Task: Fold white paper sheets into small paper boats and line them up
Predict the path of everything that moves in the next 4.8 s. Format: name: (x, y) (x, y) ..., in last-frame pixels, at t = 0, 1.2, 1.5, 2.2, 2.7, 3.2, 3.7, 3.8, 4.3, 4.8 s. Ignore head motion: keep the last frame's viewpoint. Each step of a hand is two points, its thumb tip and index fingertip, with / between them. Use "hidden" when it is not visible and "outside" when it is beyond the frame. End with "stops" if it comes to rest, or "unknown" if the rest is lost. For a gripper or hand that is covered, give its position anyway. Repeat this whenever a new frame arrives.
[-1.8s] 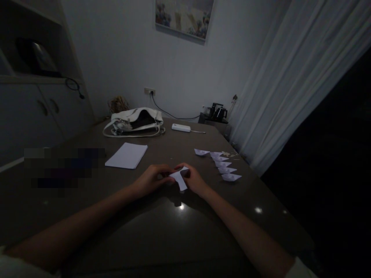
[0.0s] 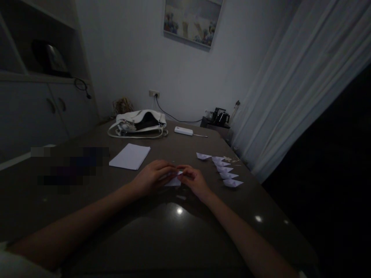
left hand: (173, 177)/(177, 173) (176, 176)/(178, 173) (176, 176)/(176, 178) (175, 179)/(177, 180) (175, 178)/(177, 177) (176, 178)/(176, 177) (177, 182)/(175, 183) (177, 180)/(174, 182) (173, 172)/(172, 171) (175, 174)/(171, 177)
right hand: (178, 177)/(180, 179) (180, 174)/(179, 173) (180, 173)/(177, 171) (178, 179)/(177, 175) (177, 181)/(176, 180) (180, 177)/(180, 180) (179, 183)/(178, 182) (178, 184)/(178, 182) (177, 177)/(179, 178) (179, 174)/(183, 175)

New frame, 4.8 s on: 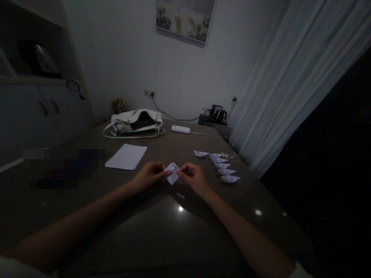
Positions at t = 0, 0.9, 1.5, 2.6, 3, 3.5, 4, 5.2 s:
folded white paper: (172, 173) (176, 172) (173, 179) (176, 180) (174, 181) (173, 181) (170, 184) (173, 181)
left hand: (172, 172)/(168, 176) (171, 175)/(174, 169) (171, 175)/(173, 174) (174, 175)/(173, 175) (173, 173)/(171, 173) (173, 172)/(172, 175) (173, 174)/(167, 180) (174, 179)/(170, 188)
right hand: (176, 172)/(180, 174) (177, 171)/(177, 172) (175, 173)/(173, 180) (175, 172)/(179, 182) (174, 177)/(173, 171) (174, 176)/(173, 168) (173, 176)/(178, 183) (174, 178)/(173, 184)

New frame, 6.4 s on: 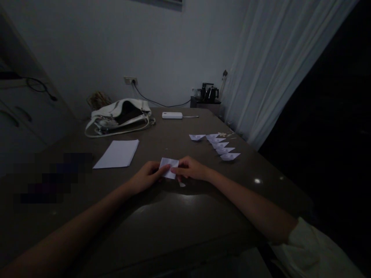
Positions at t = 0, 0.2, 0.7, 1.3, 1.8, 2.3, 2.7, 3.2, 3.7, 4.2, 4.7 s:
folded white paper: (169, 168) (169, 170) (170, 170) (168, 170) (167, 173) (166, 181) (167, 181) (166, 170) (171, 165) (173, 159) (173, 157)
left hand: (171, 166)/(166, 179) (172, 168)/(167, 181) (172, 168)/(170, 182) (171, 167)/(168, 181) (170, 166)/(167, 174) (171, 170)/(169, 179) (172, 169)/(170, 174) (168, 160)/(167, 161) (166, 159)/(163, 163) (168, 164)/(165, 159) (167, 164)/(167, 158)
right hand: (171, 170)/(174, 177) (170, 173)/(175, 180) (173, 161)/(176, 176) (169, 172)/(172, 181) (169, 175)/(177, 180) (170, 171)/(175, 178) (171, 169)/(175, 177) (172, 173)/(178, 179) (173, 163)/(177, 165) (175, 158)/(179, 160) (174, 161)/(175, 150)

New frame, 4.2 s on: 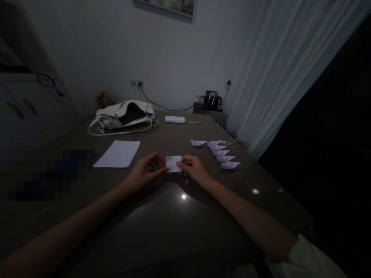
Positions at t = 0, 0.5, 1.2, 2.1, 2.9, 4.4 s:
left hand: (169, 169)/(165, 163) (168, 168)/(168, 162) (170, 173)/(171, 171) (170, 171)/(168, 171) (170, 169)/(166, 170) (169, 166)/(166, 168)
right hand: (176, 163)/(179, 165) (174, 166)/(176, 154) (173, 170)/(175, 167) (173, 170)/(170, 163) (171, 174)/(170, 163) (173, 167)/(175, 167)

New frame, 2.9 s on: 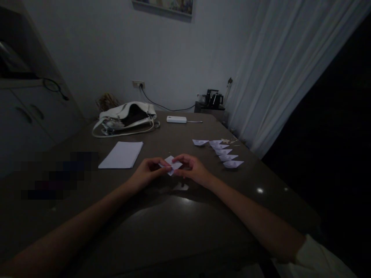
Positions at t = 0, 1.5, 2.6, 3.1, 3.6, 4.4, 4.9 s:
folded white paper: (170, 165) (171, 167) (171, 166) (170, 165) (171, 165) (172, 169) (172, 174)
left hand: (173, 169)/(169, 170) (171, 165)/(168, 167) (171, 163)/(171, 159) (169, 162)/(169, 158) (170, 162)/(170, 159) (168, 170)/(167, 168) (166, 172)/(164, 174)
right hand: (174, 174)/(173, 163) (175, 167)/(177, 167) (176, 166)/(179, 164) (176, 167)/(179, 166) (177, 164)/(179, 164) (177, 169)/(178, 167) (179, 173)/(180, 171)

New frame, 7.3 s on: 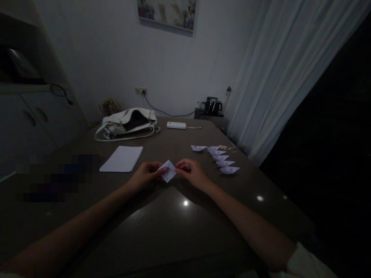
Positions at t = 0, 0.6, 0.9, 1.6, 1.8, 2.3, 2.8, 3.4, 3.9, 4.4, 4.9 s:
folded white paper: (168, 171) (168, 168) (169, 169) (170, 168) (171, 168) (171, 168) (171, 168) (175, 173) (177, 170) (176, 171) (171, 171)
right hand: (174, 171)/(176, 168) (176, 166)/(176, 169) (177, 165)/(177, 169) (178, 165)/(176, 165) (179, 164)/(177, 166) (179, 163)/(177, 165) (179, 163)/(179, 167) (173, 170)/(176, 172) (176, 167)/(177, 170) (175, 168)/(176, 171) (177, 165)/(177, 170)

